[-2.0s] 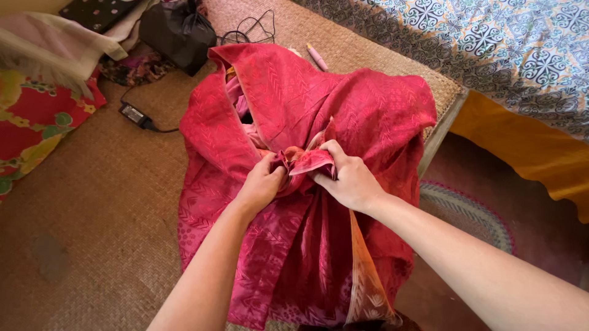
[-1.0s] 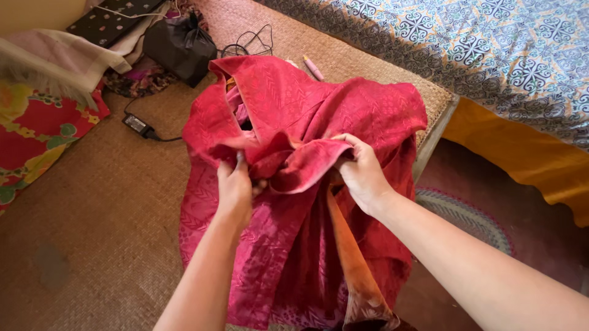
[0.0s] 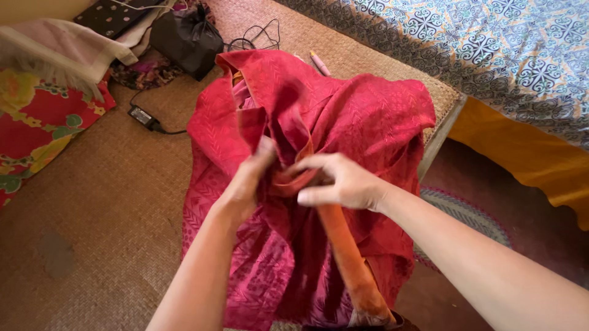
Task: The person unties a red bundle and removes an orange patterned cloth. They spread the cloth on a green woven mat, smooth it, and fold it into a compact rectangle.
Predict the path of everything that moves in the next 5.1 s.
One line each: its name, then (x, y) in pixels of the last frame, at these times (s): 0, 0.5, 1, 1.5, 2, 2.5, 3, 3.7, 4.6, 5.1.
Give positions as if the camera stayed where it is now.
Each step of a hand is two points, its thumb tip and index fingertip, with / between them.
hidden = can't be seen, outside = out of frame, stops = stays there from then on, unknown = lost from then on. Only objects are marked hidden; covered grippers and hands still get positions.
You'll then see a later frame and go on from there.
red cloth bundle of clothes: (306, 184) (313, 185) (312, 187) (318, 185) (315, 185) (322, 180) (341, 174) (329, 175) (343, 171) (328, 172)
orange patterned cloth: hidden hidden hidden hidden hidden (331, 150) (355, 153) (319, 89) stops
left hand: (265, 139)/(285, 142) (242, 151)/(248, 149) (288, 162)/(295, 169) (267, 140)/(276, 138) (327, 225)/(269, 187) (256, 219)/(230, 191) (230, 204)/(215, 180) (260, 188)/(252, 182) (304, 141)/(269, 129) (327, 136)/(318, 134)
right hand: (302, 200)/(290, 179) (330, 188)/(329, 175) (333, 138)/(334, 125) (324, 229)/(320, 220) (326, 160)/(330, 139) (437, 75)/(449, 62) (367, 198)/(351, 176) (334, 184)/(334, 133) (379, 134)/(378, 135) (344, 154)/(348, 144)

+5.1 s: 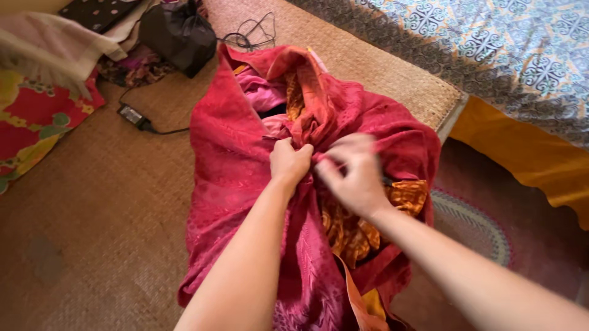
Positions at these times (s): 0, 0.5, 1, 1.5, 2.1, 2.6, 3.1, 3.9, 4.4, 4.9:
red cloth bundle of clothes: (309, 184) (309, 182) (303, 183) (304, 185) (297, 187) (290, 188) (290, 190) (299, 176) (293, 167) (288, 178)
left hand: (308, 146)/(299, 144) (306, 150)/(298, 142) (309, 155)/(299, 143) (319, 145)/(321, 146) (315, 151)/(309, 145) (309, 150)/(298, 145) (319, 158)/(309, 154) (318, 139)/(305, 135) (313, 131)/(300, 125) (310, 151)/(301, 146)
right hand: (325, 167)/(328, 157) (426, 182)/(424, 197) (400, 147)/(407, 152) (333, 160)/(326, 151) (353, 198)/(388, 184) (348, 214)/(355, 218) (339, 114)/(337, 126) (357, 187)/(389, 163) (367, 280)/(368, 279) (345, 172)/(337, 176)

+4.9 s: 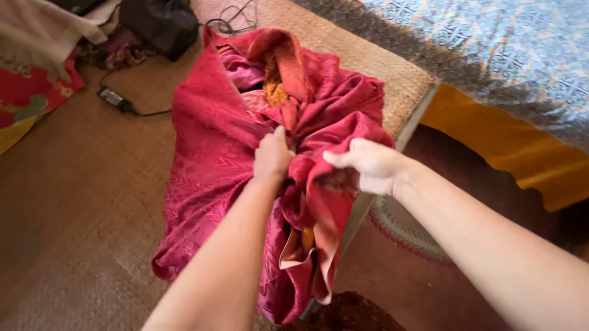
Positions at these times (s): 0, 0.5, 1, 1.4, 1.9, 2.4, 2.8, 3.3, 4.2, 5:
red cloth bundle of clothes: (271, 170) (280, 161) (291, 166) (305, 156) (310, 163) (290, 184) (292, 193) (351, 236) outside outside
left hand: (291, 140)/(282, 137) (318, 165)/(308, 150) (319, 173)/(316, 162) (336, 173)/(333, 149) (342, 181)/(341, 153) (303, 186)/(306, 171) (317, 164)/(309, 146) (390, 178)/(383, 166) outside outside
right hand: (327, 155)/(320, 161) (314, 134)/(307, 141) (305, 105)/(313, 55) (288, 101)/(303, 42) (295, 103)/(301, 103) (318, 173)/(323, 173) (330, 205)/(335, 130) (381, 185)/(390, 183) outside outside

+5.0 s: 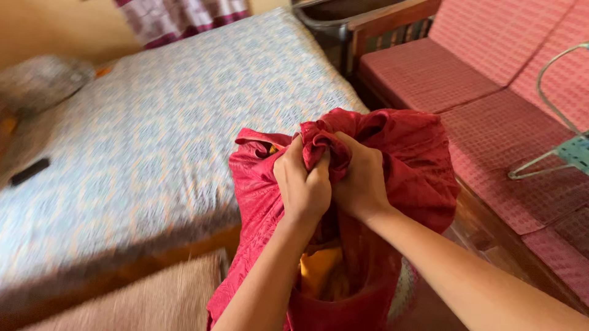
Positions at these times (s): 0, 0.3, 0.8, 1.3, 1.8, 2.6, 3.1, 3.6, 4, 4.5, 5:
red cloth bundle of clothes: (336, 211) (257, 191) (266, 105) outside outside outside outside (451, 2) outside outside outside
orange patterned cloth: hidden hidden hidden hidden hidden (444, 49) (459, 92) stops
left hand: (323, 148)/(319, 141) (302, 139)/(303, 131) (322, 88)/(319, 79) outside outside outside outside (398, 16)/(387, 8) (443, 45)/(440, 18) (414, 70)/(433, 69) (371, 78)/(370, 83)
right hand: (317, 159)/(322, 147) (298, 150)/(305, 138) (314, 98)/(319, 87) (377, 10)/outside outside outside (496, 8)/outside (487, 89)/(508, 77) (448, 62)/(458, 39) (461, 52)/(452, 38) (522, 9)/outside

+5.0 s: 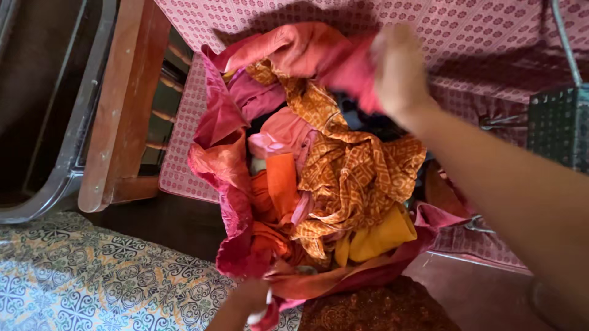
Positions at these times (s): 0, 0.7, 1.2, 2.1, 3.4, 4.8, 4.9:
red cloth bundle of clothes: (318, 165) (500, 69) stops
orange patterned cloth: (350, 175) (350, 175) (344, 176) (415, 199) outside hidden outside
left hand: (272, 277)/(274, 275) (307, 218)/(288, 175) (322, 180)/(305, 169) (359, 217)/(359, 168) (336, 186)/(364, 117) unknown
right hand: (375, 75)/(370, 63) (375, 159)/(382, 129) (344, 184)/(356, 162) (425, 81)/(386, 62) outside unknown

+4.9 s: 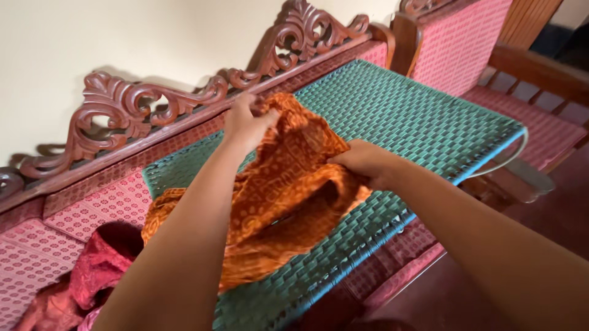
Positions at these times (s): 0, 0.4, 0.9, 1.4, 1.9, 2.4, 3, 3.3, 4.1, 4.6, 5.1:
orange patterned cloth: (276, 193) (287, 221) (326, 187) (336, 187) (300, 143) (295, 140) (335, 168) (336, 169) (306, 160) (301, 142) (294, 137)
left hand: (275, 116)/(256, 103) (264, 190)/(256, 190) (320, 183)/(305, 167) (337, 208)/(317, 167) (180, 150)/(170, 144) (304, 195)/(276, 164) (259, 210)/(264, 212) (285, 232)/(293, 206) (225, 168)/(228, 162) (213, 152)/(212, 138) (171, 180)/(166, 190)
right hand: (327, 162)/(322, 164) (354, 163)/(348, 162) (405, 127)/(411, 115) (380, 157)/(370, 151) (390, 80)/(380, 77) (368, 145)/(377, 94) (420, 122)/(416, 96) (376, 127)/(330, 120) (354, 101)/(344, 114) (349, 82)/(335, 78) (392, 85)/(385, 70)

